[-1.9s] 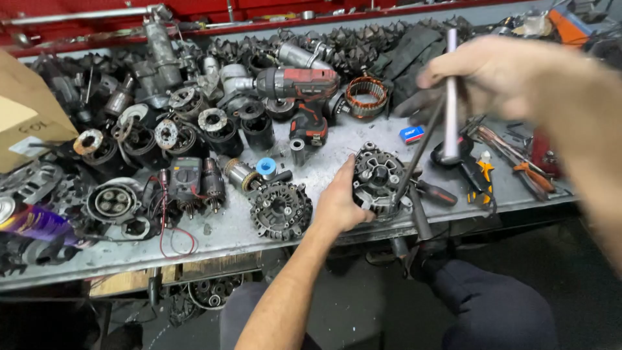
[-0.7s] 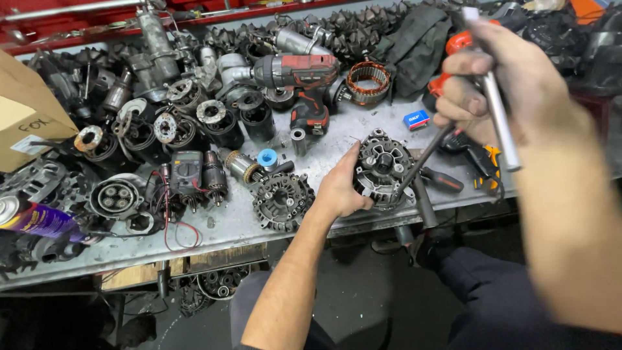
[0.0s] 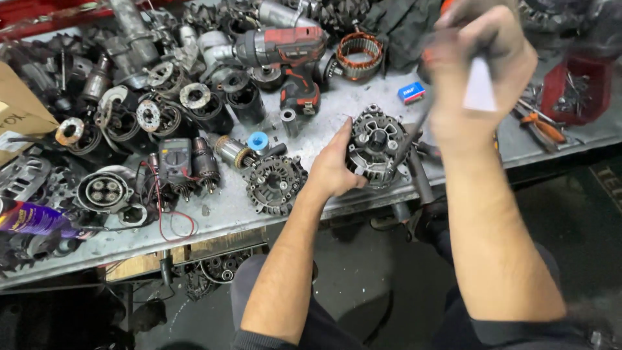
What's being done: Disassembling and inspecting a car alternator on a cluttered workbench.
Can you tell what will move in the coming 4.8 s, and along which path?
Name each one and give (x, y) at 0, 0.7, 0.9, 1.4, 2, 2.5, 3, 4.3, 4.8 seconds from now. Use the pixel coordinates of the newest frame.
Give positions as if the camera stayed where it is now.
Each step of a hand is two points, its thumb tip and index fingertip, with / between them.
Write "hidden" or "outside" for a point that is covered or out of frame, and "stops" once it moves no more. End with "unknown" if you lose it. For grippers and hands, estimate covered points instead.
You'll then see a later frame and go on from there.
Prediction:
T-handle socket wrench: (426, 115) (420, 104) (419, 102) (428, 104) (421, 114) (425, 103) (433, 123) (448, 113) (413, 119)
silver car alternator: (377, 147) (379, 144) (379, 145) (381, 143) (386, 149) (384, 148) (383, 149) (386, 158) (387, 156)
left hand: (365, 185)/(348, 119) (364, 182)/(346, 117) (366, 181)/(346, 117) (367, 180)/(351, 115) (369, 183)/(356, 119) (369, 184)/(357, 118) (366, 184)/(356, 118) (365, 188)/(361, 122) (355, 187)/(368, 127)

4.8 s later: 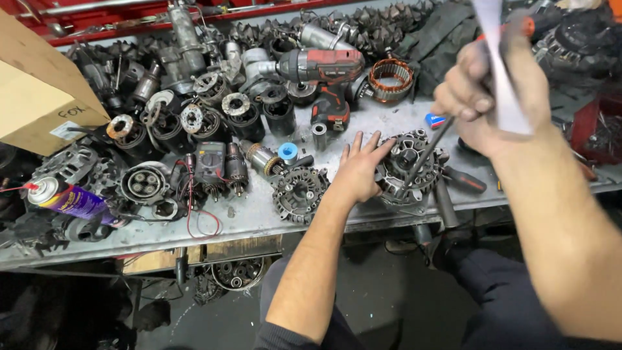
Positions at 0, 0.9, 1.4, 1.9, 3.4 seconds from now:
T-handle socket wrench: (443, 130) (474, 94) (520, 104) (522, 157) (511, 130)
silver car alternator: (408, 167) (419, 153) (416, 150) (410, 155) (403, 167)
left hand: (374, 195)/(393, 138) (437, 153)/(427, 136) (406, 189)/(424, 146) (391, 185)/(395, 174) (351, 158)/(344, 156)
right hand: (489, 81)/(464, 67) (472, 82)/(459, 75) (483, 102)/(469, 109) (608, 115)/(601, 146) (602, 70)/(572, 80)

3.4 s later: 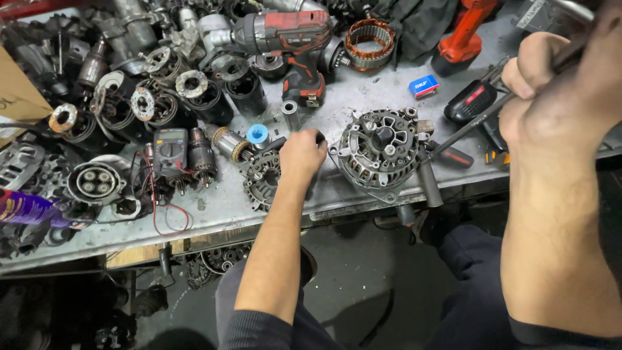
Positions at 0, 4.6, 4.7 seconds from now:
left hand: (325, 142)/(318, 139) (346, 173)/(352, 122) (350, 172)/(354, 123)

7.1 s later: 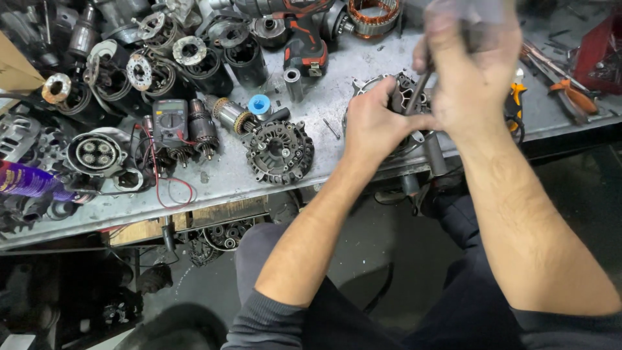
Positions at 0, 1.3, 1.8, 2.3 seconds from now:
T-handle socket wrench: (428, 70) hidden (512, 158) (514, 105)
left hand: (439, 124)/(405, 105) (365, 133)/(362, 121) (330, 96)/(312, 91) (388, 159)/(368, 97)

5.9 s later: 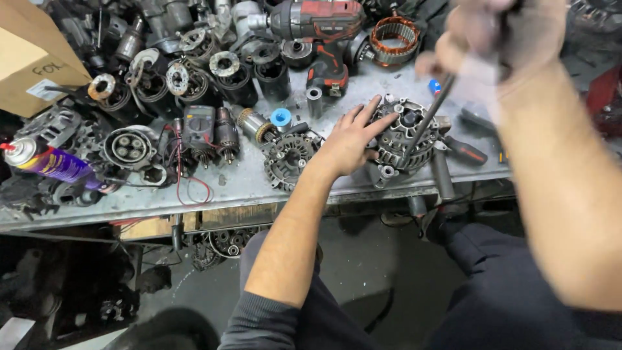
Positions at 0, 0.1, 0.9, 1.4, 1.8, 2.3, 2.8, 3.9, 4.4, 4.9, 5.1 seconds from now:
T-handle socket wrench: (439, 99) (437, 84) (478, 65) (475, 65) (490, 59) (480, 71) (477, 73) (450, 75) (470, 73) (468, 82) (474, 88)
left hand: (371, 160)/(397, 115) (368, 161)/(396, 114) (446, 135)/(450, 109) (449, 141)/(446, 119) (448, 132)/(449, 108) (444, 138)/(447, 108) (449, 137)/(437, 124) (430, 135)/(422, 118) (438, 137)/(433, 113) (443, 138)/(434, 119) (443, 161)/(444, 133)
right hand: outside (437, 3)/(421, 51) outside/(517, 9) (512, 44)/(469, 59) (463, 46)/(455, 49) (450, 89)/(450, 73) (470, 78)/(460, 71) (439, 85)/(440, 72) (454, 80)/(453, 70) (433, 92)/(443, 75) (443, 86)/(445, 80)

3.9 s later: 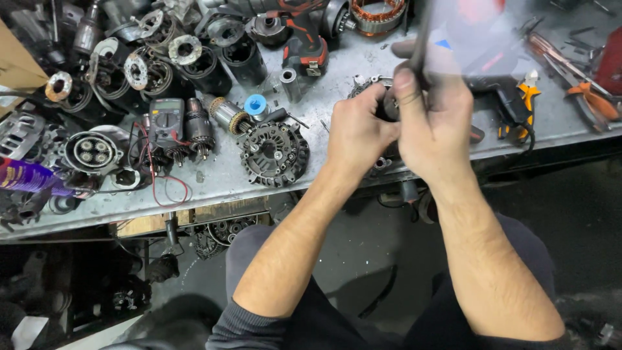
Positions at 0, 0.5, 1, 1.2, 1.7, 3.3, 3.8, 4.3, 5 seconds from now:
T-handle socket wrench: (419, 53) (441, 50) (442, 59) (449, 67) (516, 123) hidden hidden (524, 110) (427, 105)
left hand: (406, 122)/(395, 104) (413, 124)/(406, 97) (421, 125)/(411, 103) (420, 151)/(422, 119) (397, 152)/(403, 125) (312, 111)/(307, 110) (400, 169)/(352, 84) (381, 173)/(361, 73) (372, 160)/(363, 74)
right hand: (399, 69)/(402, 53) (417, 62)/(418, 49) (397, 77)/(408, 54) (409, 68)/(412, 60) (559, 56)/(531, 70) unknown

